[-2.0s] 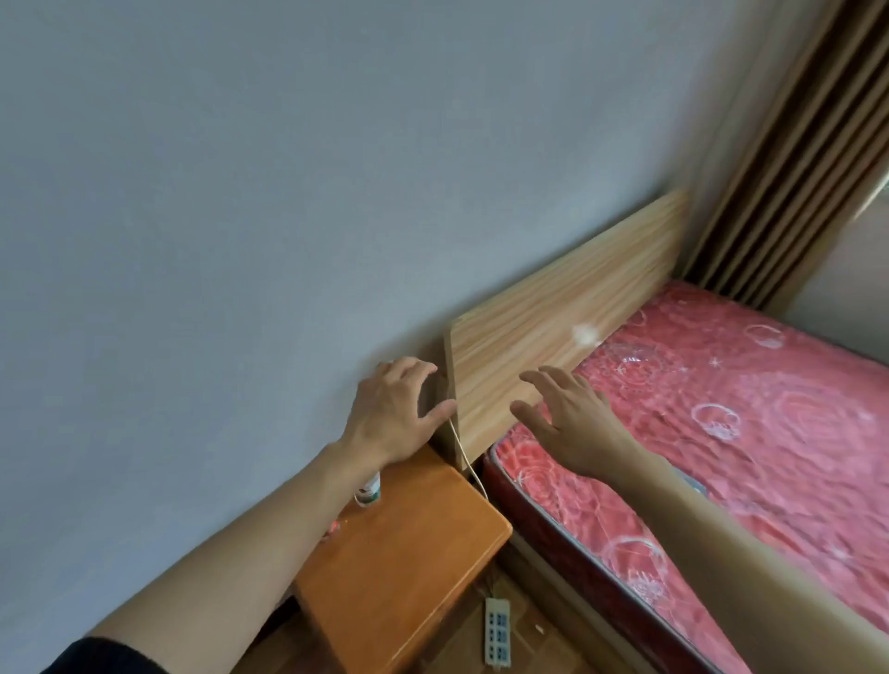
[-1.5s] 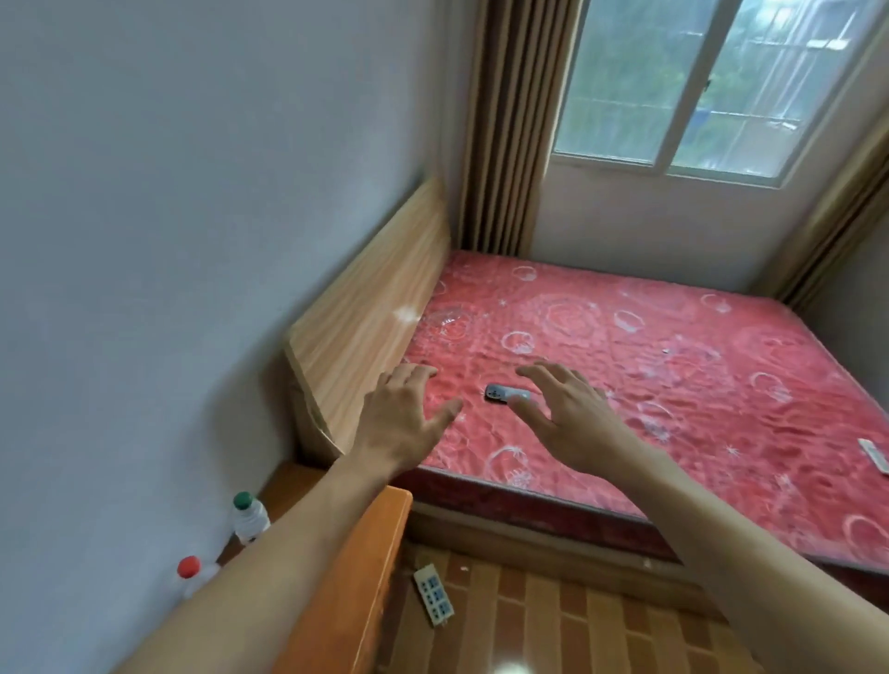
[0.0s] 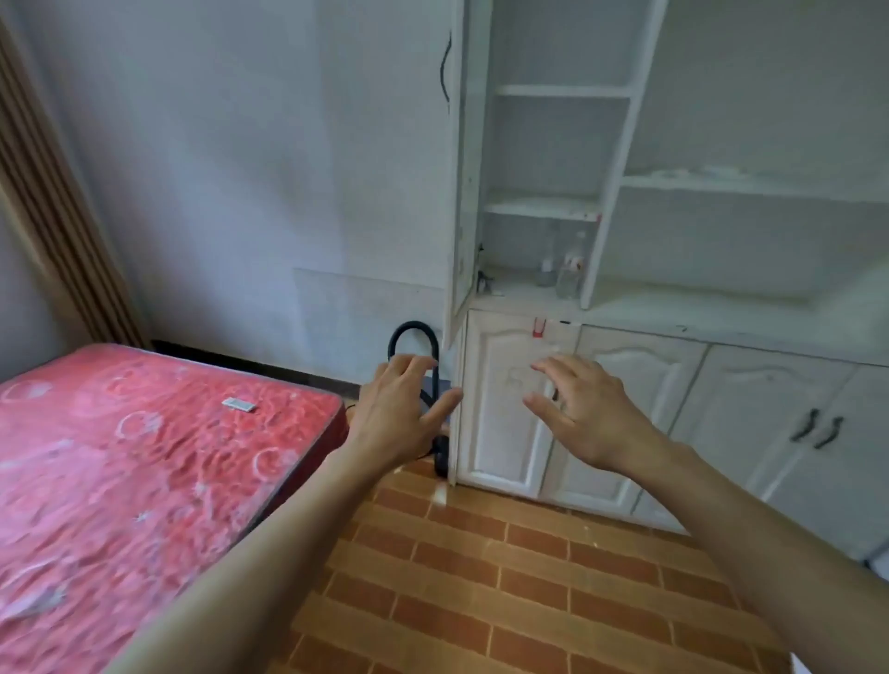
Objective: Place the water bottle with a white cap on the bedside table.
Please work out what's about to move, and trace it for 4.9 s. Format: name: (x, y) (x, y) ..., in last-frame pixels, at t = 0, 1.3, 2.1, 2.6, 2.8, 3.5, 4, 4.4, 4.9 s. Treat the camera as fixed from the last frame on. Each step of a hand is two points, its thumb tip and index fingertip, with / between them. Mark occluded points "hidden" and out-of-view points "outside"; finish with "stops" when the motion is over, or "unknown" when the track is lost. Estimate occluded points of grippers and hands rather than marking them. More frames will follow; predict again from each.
white-capped water bottle with red label: (571, 268) (571, 268) (571, 268) (571, 268) (572, 266) (575, 270) (566, 273) (554, 282) (526, 286)
left hand: (457, 387)/(435, 359) (597, 274)/(584, 264) (583, 268)/(574, 260) (582, 262)/(570, 253) (583, 260)/(565, 251) (583, 270)/(571, 258) (578, 271)/(563, 263) (575, 275)/(557, 265) (552, 285)/(532, 268)
right hand: (526, 390)/(533, 359) (626, 290)/(630, 282) (607, 271)/(610, 268) (610, 271)/(612, 269) (613, 268)/(617, 267) (611, 272)/(618, 275) (596, 279)/(597, 282) (595, 287)/(580, 299) (563, 297)/(547, 313)

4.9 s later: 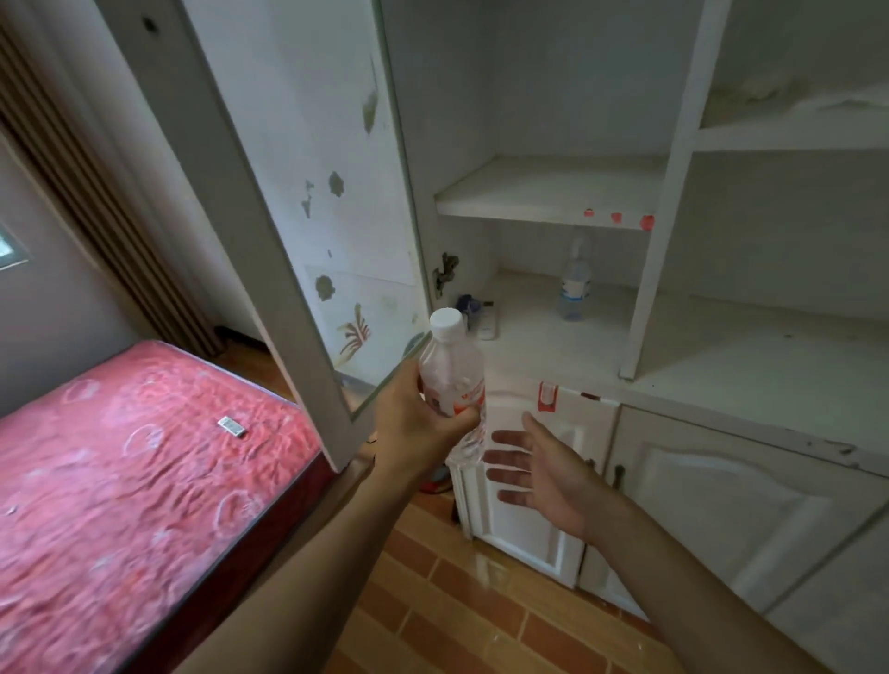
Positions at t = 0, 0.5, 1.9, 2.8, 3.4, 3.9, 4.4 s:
white-capped water bottle with red label: (453, 385) (335, 491) hidden hidden hidden hidden hidden
left hand: (479, 406)/(444, 364) (349, 527)/(308, 485) unknown
right hand: (521, 416)/(489, 440) (410, 510)/(382, 546) outside unknown

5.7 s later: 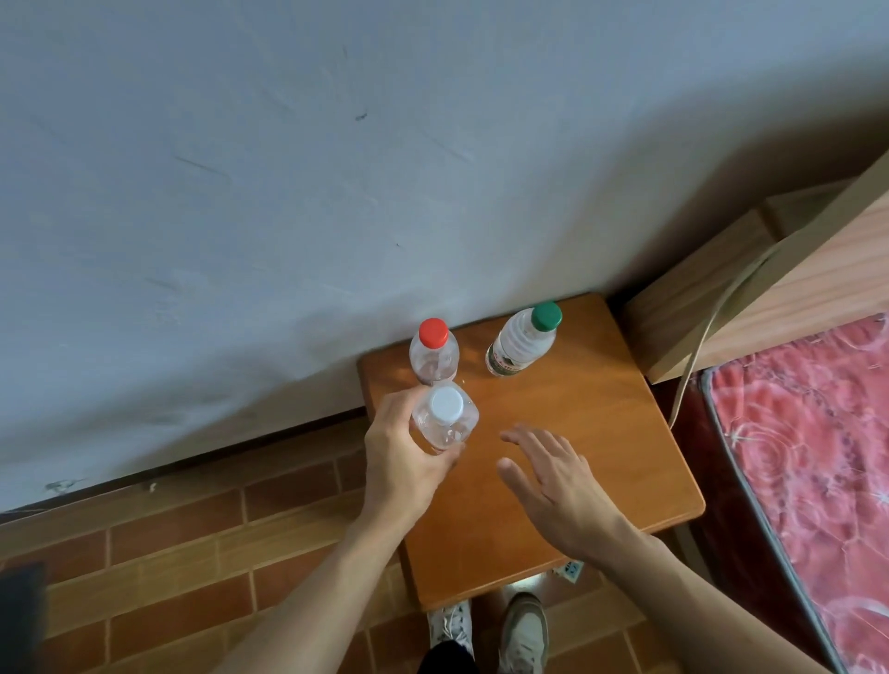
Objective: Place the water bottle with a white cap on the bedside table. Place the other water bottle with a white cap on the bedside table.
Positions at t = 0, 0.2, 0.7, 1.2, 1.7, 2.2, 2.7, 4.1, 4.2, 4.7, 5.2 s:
left hand: (470, 443)/(436, 388) (469, 435)/(439, 387) (469, 445)/(434, 401) (505, 434)/(436, 358) outside/(878, 70) unknown
right hand: (504, 457)/(499, 430) (499, 456)/(499, 427) (534, 449)/(530, 424) (727, 458)/(669, 394) unknown

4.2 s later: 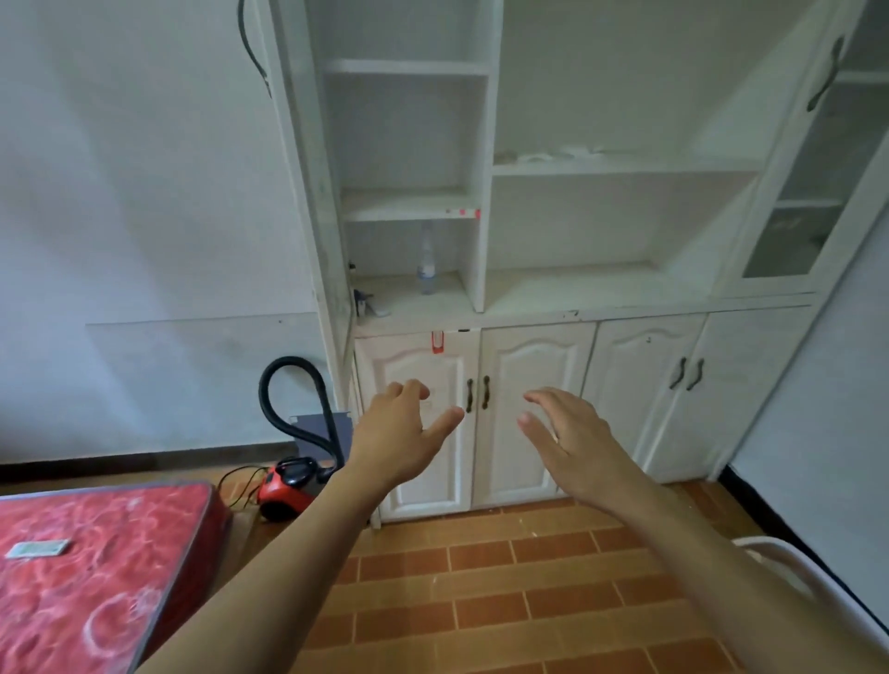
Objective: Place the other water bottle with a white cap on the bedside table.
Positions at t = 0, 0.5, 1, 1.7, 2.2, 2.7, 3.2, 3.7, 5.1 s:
white-capped water bottle with blue label: (426, 260) (426, 260) (426, 260) (426, 260) (432, 265) (430, 261) (433, 269) (444, 293) (245, 657)
left hand: (460, 405)/(426, 388) (486, 335)/(459, 328) (465, 289)/(447, 289) (434, 270)/(420, 269) (440, 253)/(423, 250) (438, 262)/(424, 255) (443, 277)/(428, 269) (454, 296)/(439, 290) (282, 615)/outside
right hand: (521, 410)/(522, 393) (530, 325)/(528, 318) (495, 283)/(495, 280) (445, 278)/(445, 276) (449, 278)/(449, 280) (452, 287)/(454, 288) (465, 287)/(462, 290) (482, 299)/(474, 305) (267, 598)/(278, 656)

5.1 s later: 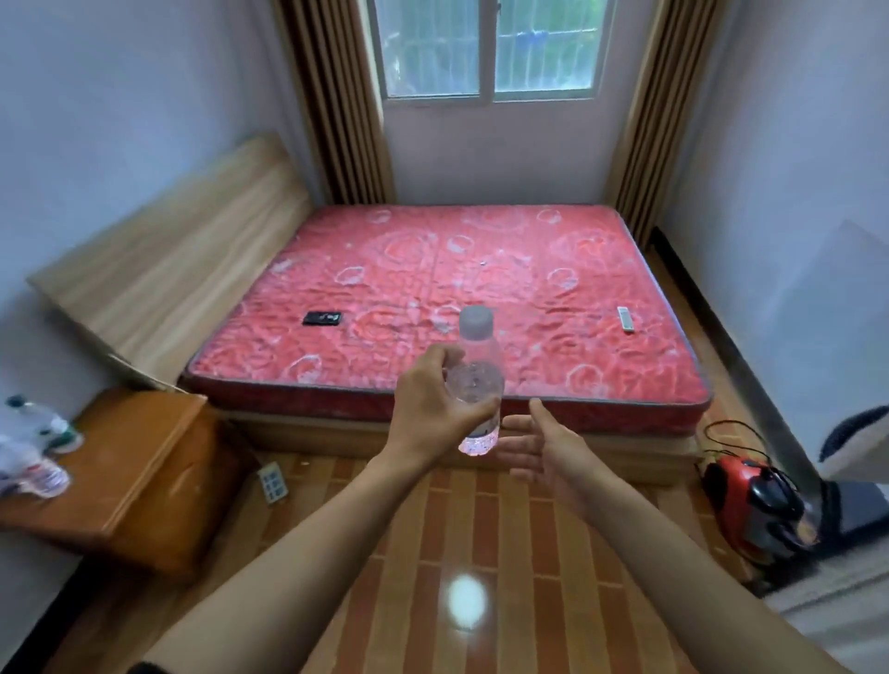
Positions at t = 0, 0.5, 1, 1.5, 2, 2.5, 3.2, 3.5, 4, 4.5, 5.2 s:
white-capped water bottle with blue label: (475, 381) (278, 356) (116, 351) (59, 335) outside outside (37, 392) (69, 420) (86, 443) stops
left hand: (499, 398)/(466, 364) (301, 356)/(257, 333) (126, 347)/(80, 333) (67, 324)/(23, 316) outside outside (26, 370)/outside (59, 397)/(28, 399) (75, 417)/(45, 423) (47, 401)/(10, 407) outside
right hand: (530, 403)/(501, 427) (344, 361)/(326, 396) (186, 344)/(175, 382) (115, 331)/(108, 364) (36, 336)/(32, 365) (17, 350)/(20, 379) (66, 370)/(67, 394) (92, 396)/(95, 418) (92, 411)/(94, 434) (65, 394)/(70, 417) outside

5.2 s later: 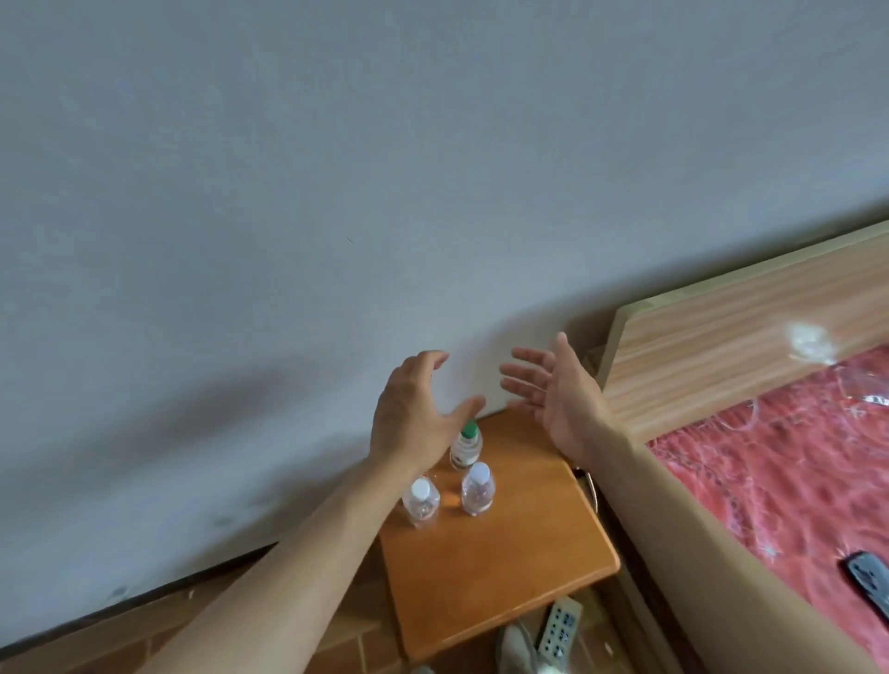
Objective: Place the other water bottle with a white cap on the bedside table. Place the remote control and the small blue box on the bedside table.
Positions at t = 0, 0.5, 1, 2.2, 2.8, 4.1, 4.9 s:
left hand: (482, 397)/(445, 352) (508, 403)/(487, 346) outside unknown
right hand: (557, 339)/(511, 356) (628, 436)/(590, 427) unknown

